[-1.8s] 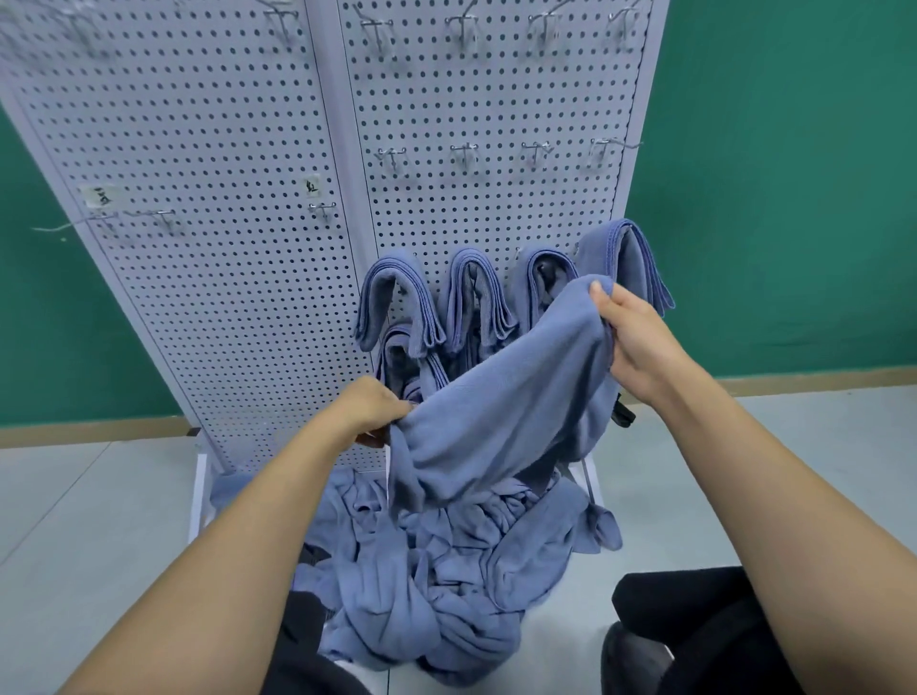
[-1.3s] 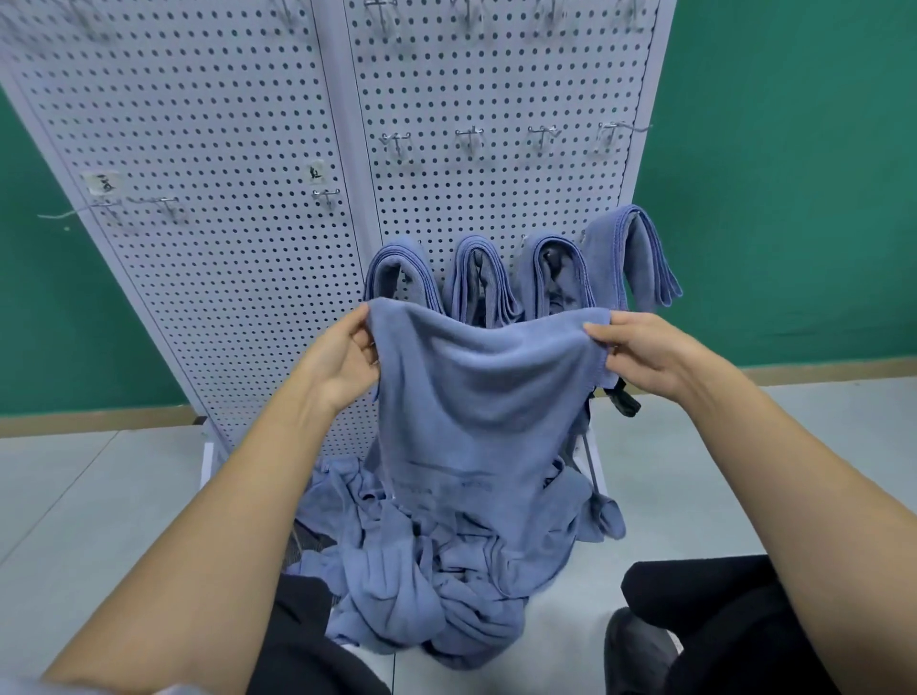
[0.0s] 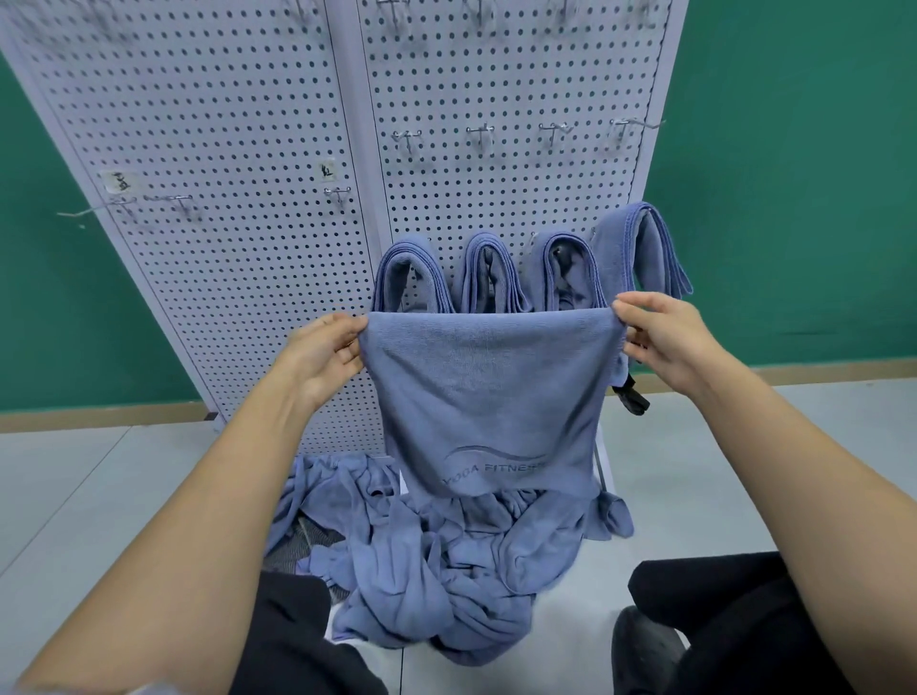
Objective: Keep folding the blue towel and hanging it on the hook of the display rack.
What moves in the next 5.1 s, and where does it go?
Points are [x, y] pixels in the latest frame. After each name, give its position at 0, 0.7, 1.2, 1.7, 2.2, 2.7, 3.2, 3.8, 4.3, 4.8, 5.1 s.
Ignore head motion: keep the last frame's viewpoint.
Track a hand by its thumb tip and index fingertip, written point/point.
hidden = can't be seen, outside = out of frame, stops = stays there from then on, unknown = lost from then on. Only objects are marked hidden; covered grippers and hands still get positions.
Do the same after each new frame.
blue towel: [490, 401] [491, 407] [491, 382] [486, 420] [477, 418] [490, 414] [504, 402] [570, 387] [533, 337] [477, 385] [478, 362]
left hand: [368, 324]/[356, 318] [376, 355]/[388, 332] [364, 310]/[373, 323] [469, 328]/[470, 326] [490, 321]/[484, 319] [455, 319]/[469, 309] [497, 330]/[512, 321] [483, 374]/[475, 362] [432, 362]/[435, 376] [362, 358]/[376, 364] [351, 360]/[365, 352]
right hand: [610, 307]/[611, 301] [607, 346]/[595, 323] [608, 298]/[615, 316] [507, 328]/[509, 324] [512, 349]/[484, 324] [524, 343]/[526, 339] [527, 353]/[531, 326] [541, 304]/[556, 324] [631, 233]/[623, 257] [591, 371]/[576, 376] [600, 350]/[582, 342]

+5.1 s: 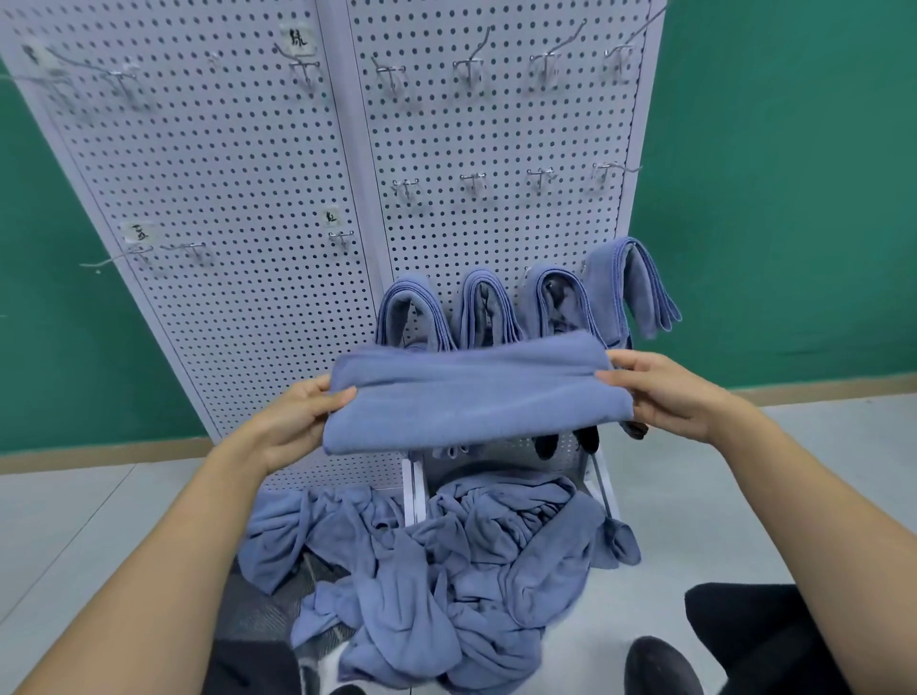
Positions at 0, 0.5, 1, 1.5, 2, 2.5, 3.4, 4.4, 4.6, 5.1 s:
blue towel: [477, 394] [481, 392] [543, 363] [570, 267] [595, 280] [631, 224] [594, 208] [612, 198] stops
left hand: [356, 395]/[369, 387] [360, 355]/[361, 387] [435, 428]/[438, 408] [581, 317]/[552, 270] [584, 214]/[585, 205] [634, 200]/[651, 185] [604, 211]/[592, 199] [450, 526]/[459, 529] [442, 549]/[452, 549] [438, 555]/[447, 540]
right hand: [592, 380]/[575, 372] [603, 347]/[594, 364] [579, 254]/[573, 244] [644, 159]/[647, 159] [674, 235]/[666, 213] [705, 193]/[686, 171] [644, 217]/[645, 216] [528, 522]/[521, 518] [505, 555]/[500, 554] [465, 566]/[468, 560]

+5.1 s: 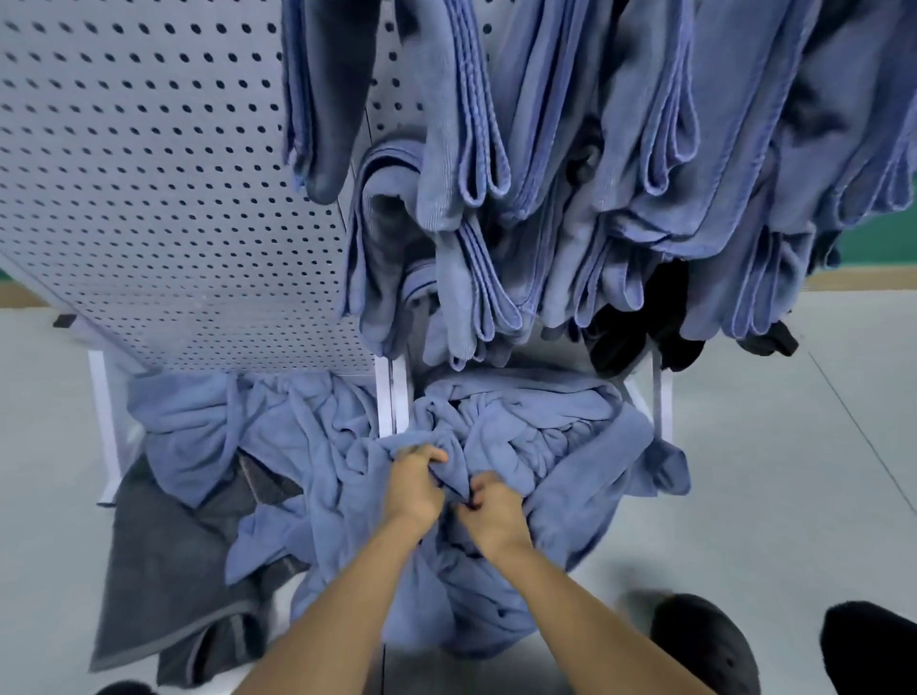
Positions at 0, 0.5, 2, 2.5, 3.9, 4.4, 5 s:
blue towel: [430, 545] [460, 531] outside [701, 404] [583, 540] [612, 489] [595, 515]
left hand: [426, 484]/[439, 461] [454, 434]/[459, 437] [684, 273]/[765, 357] unknown
right hand: [463, 504]/[469, 505] [497, 456]/[491, 467] [830, 128]/[797, 117] outside/[892, 241] outside outside outside

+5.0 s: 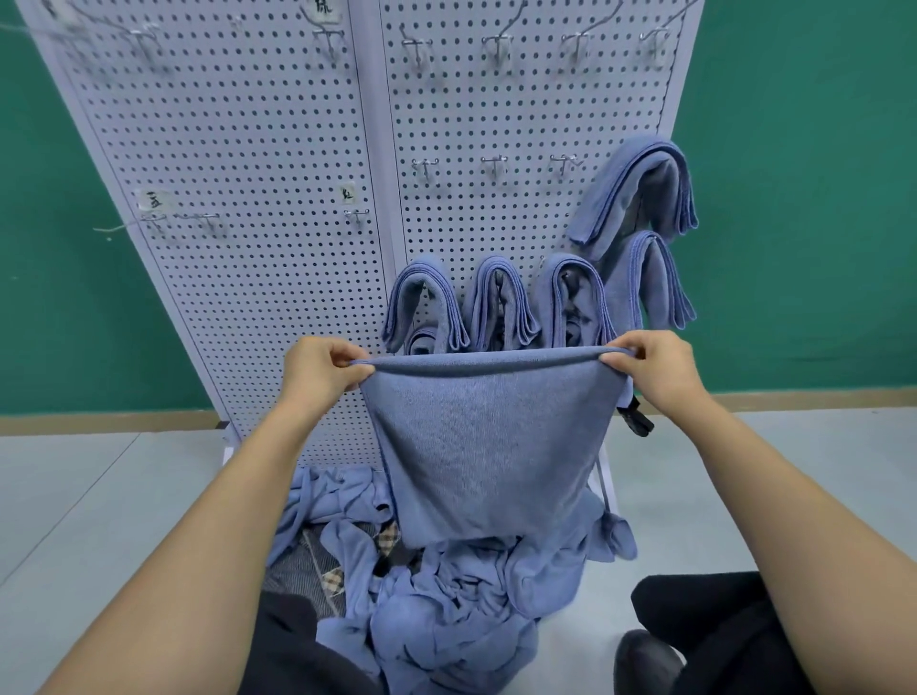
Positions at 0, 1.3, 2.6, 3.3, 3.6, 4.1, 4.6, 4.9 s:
blue towel: [490, 441] [494, 438] [493, 425] [542, 285] [544, 309] [484, 357] [466, 304] [469, 299]
left hand: [369, 371]/[371, 363] [487, 331]/[486, 329] [488, 307]/[510, 301] [496, 377]/[499, 416] [435, 346]/[443, 356] [360, 331]/[371, 339] [319, 305]/[331, 285] [309, 285]/[337, 280]
right hand: [605, 354]/[605, 353] [513, 350]/[491, 339] [529, 344]/[537, 326] [542, 141]/[559, 173] [656, 207]/[639, 231] [597, 335]/[594, 350] [608, 309]/[589, 291] [620, 275]/[595, 285]

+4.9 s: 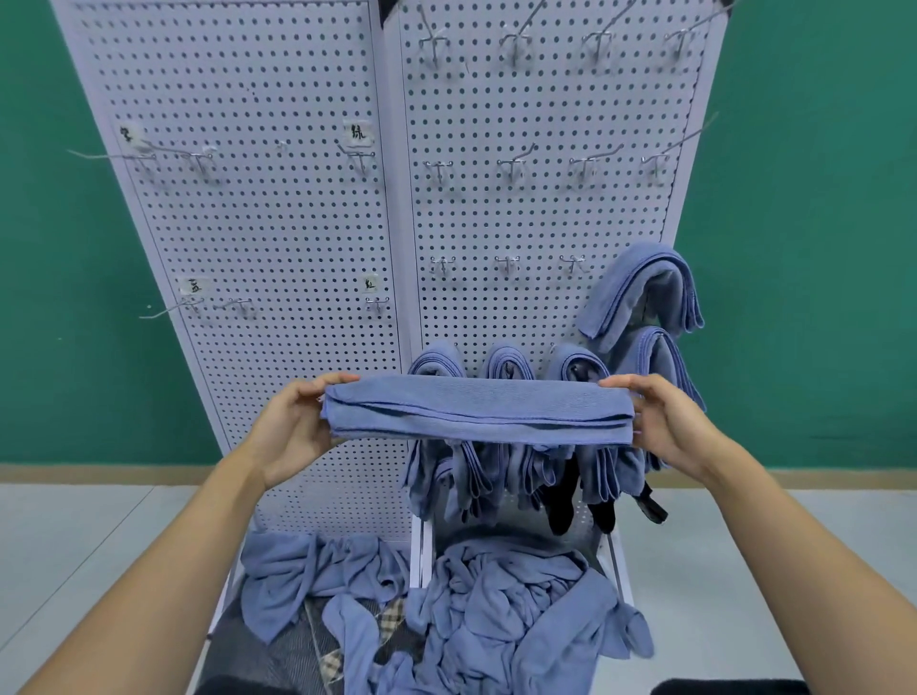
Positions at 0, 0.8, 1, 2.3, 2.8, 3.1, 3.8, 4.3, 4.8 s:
blue towel: [479, 410] [542, 422] [558, 426] [615, 264] [589, 264] [583, 272] [581, 305] stops
left hand: [329, 387]/[356, 384] [450, 384]/[465, 388] [564, 401]/[529, 376] [575, 267]/[587, 255] [563, 273]/[570, 252] [558, 313]/[542, 290] [550, 377]/[540, 365] [495, 606]/[503, 602] [523, 627]/[535, 623]
right hand: [626, 382]/[602, 391] [555, 301]/[558, 302] [552, 296]/[563, 298] [635, 273]/[623, 250] [608, 286]/[597, 270] [593, 330]/[614, 319] [601, 385]/[607, 372] [572, 617]/[571, 619] [576, 630]/[566, 629]

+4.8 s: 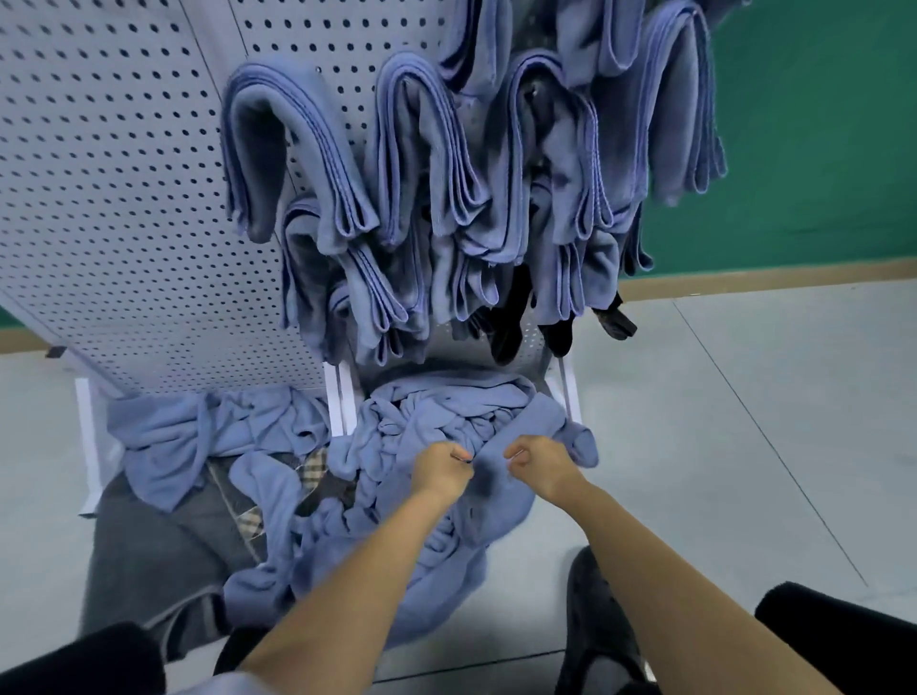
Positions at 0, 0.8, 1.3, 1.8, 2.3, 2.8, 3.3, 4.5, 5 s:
blue towel: [509, 480] [500, 465] [460, 415] [520, 409] [398, 394] [407, 462] [433, 409] [432, 516] [353, 473]
left hand: [461, 468]/[475, 462] [478, 426]/[478, 435] [439, 376]/[397, 348] [382, 269]/[382, 354] [406, 253]/[427, 257] [395, 368]/[360, 363] [457, 349]/[452, 300] [398, 304]/[384, 307] [294, 277]/[279, 291]
right hand: [521, 464]/[510, 462] [540, 431]/[535, 431] [529, 286]/[573, 317] [509, 221]/[528, 260] [460, 315]/[487, 340] [492, 291]/[472, 293] [453, 284]/[474, 312] [427, 350]/[432, 312] [494, 339]/[515, 333]

